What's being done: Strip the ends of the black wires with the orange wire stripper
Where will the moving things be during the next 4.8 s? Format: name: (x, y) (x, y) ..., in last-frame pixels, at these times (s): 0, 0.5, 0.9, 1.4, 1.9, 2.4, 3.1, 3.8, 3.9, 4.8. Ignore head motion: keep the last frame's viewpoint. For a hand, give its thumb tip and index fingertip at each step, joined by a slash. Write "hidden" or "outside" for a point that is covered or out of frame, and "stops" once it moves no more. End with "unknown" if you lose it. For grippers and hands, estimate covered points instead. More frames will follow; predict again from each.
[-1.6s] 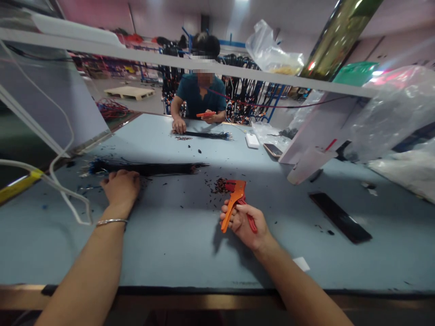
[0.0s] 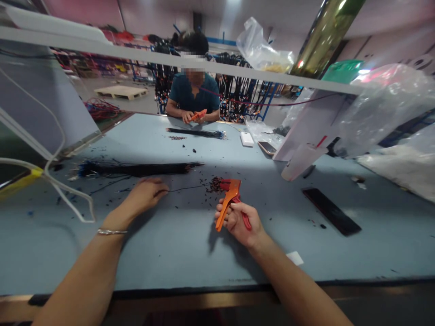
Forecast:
orange and red wire stripper: (231, 197) (229, 197) (228, 197) (231, 194) (236, 191) (236, 191) (236, 192) (223, 197) (225, 196) (220, 203)
single thin black wire: hidden (161, 191) (160, 194) (177, 192) (182, 192) (182, 191) (182, 193) (172, 199) (171, 200) (151, 199)
right hand: (230, 206)/(223, 201) (228, 207)/(221, 202) (228, 207)/(220, 203) (231, 199)/(223, 198) (233, 198)/(227, 196) (232, 199)/(226, 196) (230, 200)/(227, 199) (217, 213)/(214, 205) (218, 212)/(215, 204) (216, 225)/(212, 215)

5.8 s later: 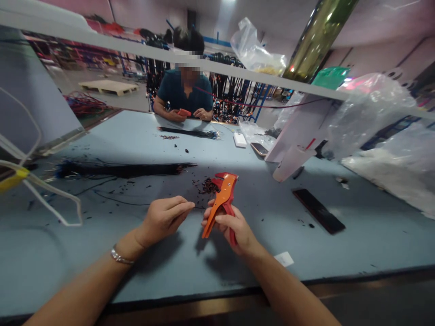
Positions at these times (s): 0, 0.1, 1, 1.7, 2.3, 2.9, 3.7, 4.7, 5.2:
orange and red wire stripper: (224, 197) (226, 197) (223, 197) (207, 211) (205, 213) (206, 210) (198, 213) (200, 210) (200, 207)
single thin black wire: (147, 205) (147, 205) (144, 208) (138, 209) (137, 210) (139, 216) (141, 217) (146, 216) (146, 218)
left hand: (188, 209)/(196, 208) (188, 210)/(197, 209) (188, 203)/(193, 201) (181, 194)/(182, 198) (184, 200)/(184, 206) (189, 207)/(189, 215) (198, 210)/(196, 212) (198, 211)/(198, 214) (199, 207)/(200, 209)
right hand: (216, 217)/(212, 205) (218, 216)/(214, 203) (216, 218)/(213, 206) (203, 237)/(202, 228) (202, 241)/(201, 231) (202, 236)/(202, 229) (208, 231)/(205, 211) (208, 229)/(208, 219) (206, 225)/(208, 217)

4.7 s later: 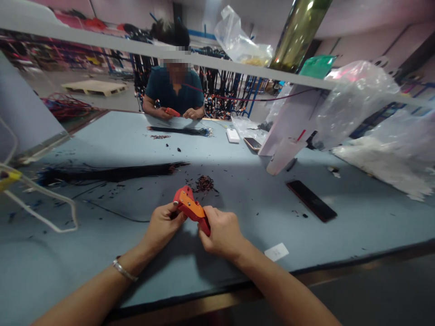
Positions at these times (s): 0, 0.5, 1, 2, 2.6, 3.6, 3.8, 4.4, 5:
single thin black wire: (136, 221) (137, 222) (134, 223) (122, 219) stops
left hand: (191, 211)/(192, 214) (191, 207)/(193, 209) (190, 203)/(192, 205) (176, 197)/(178, 199) (177, 199)/(179, 202) stops
right hand: (203, 228)/(203, 218) (201, 224)/(203, 216) (200, 219)/(203, 213) (208, 230)/(195, 227) (206, 238)/(194, 231) (206, 234)/(198, 233) (206, 235)/(198, 232) (205, 236)/(200, 234) (202, 236)/(200, 233)

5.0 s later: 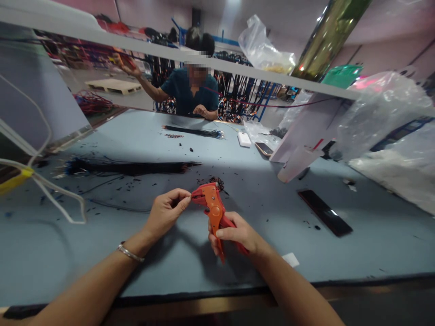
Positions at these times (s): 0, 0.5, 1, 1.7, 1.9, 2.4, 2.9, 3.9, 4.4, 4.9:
orange and red wire stripper: (215, 207) (214, 207) (212, 209) (210, 211) (210, 208) (214, 206) (229, 196) (215, 207) (211, 209) (204, 211)
single thin black wire: (140, 211) (139, 211) (139, 210) (141, 211) (142, 210) (141, 211) (140, 212) (145, 216) (149, 216) (150, 215)
left hand: (191, 198)/(192, 200) (192, 197)/(192, 201) (191, 197)/(192, 200) (191, 197)/(190, 202) (192, 196)/(190, 200) (191, 195)/(191, 200) (190, 195)/(189, 200) (196, 200)/(191, 207) (201, 203)/(195, 212) (205, 209)/(204, 210)
right hand: (216, 235)/(212, 232) (215, 235)/(211, 232) (212, 236)/(212, 234) (205, 237)/(210, 239) (205, 233)/(211, 233) (213, 230)/(209, 229) (232, 210)/(223, 204) (209, 233)/(209, 221) (212, 234)/(209, 223) (213, 232)/(209, 212)

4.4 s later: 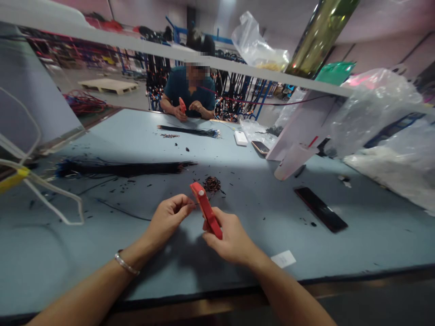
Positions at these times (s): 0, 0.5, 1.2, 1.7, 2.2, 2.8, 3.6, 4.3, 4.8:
orange and red wire stripper: (207, 209) (200, 211) (200, 208) (201, 206) (197, 211) (227, 191) (217, 205) (230, 203) (219, 203)
left hand: (196, 203)/(191, 212) (201, 210)/(200, 211) (201, 207)/(200, 208) (201, 204)/(200, 206) (189, 201)/(188, 199) (185, 194)/(186, 193) stops
right hand: (207, 234)/(205, 223) (209, 232)/(205, 212) (210, 226)/(209, 218) (210, 222)/(210, 217) (210, 228)/(207, 212) (230, 209)/(218, 204) (228, 219)/(227, 209) (245, 216)/(241, 208) (230, 215)/(225, 203)

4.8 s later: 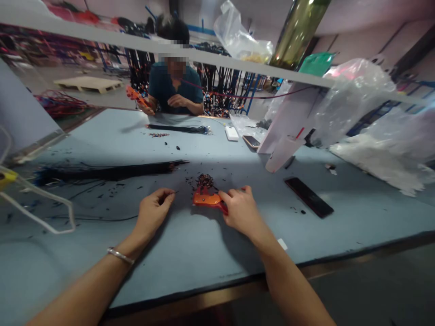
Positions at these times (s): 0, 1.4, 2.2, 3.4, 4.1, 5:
orange and red wire stripper: (212, 200) (213, 199) (237, 191) (209, 206) (207, 199) (216, 197)
left hand: (175, 194)/(176, 195) (175, 194)/(176, 195) (173, 194)/(174, 195) (173, 195)/(175, 196) (173, 195)/(175, 196) (181, 202)/(183, 202)
right hand: (223, 211)/(218, 200) (224, 210)/(220, 200) (250, 202)/(245, 194) (220, 217)/(213, 203) (215, 217)/(205, 197) (212, 210)/(211, 197)

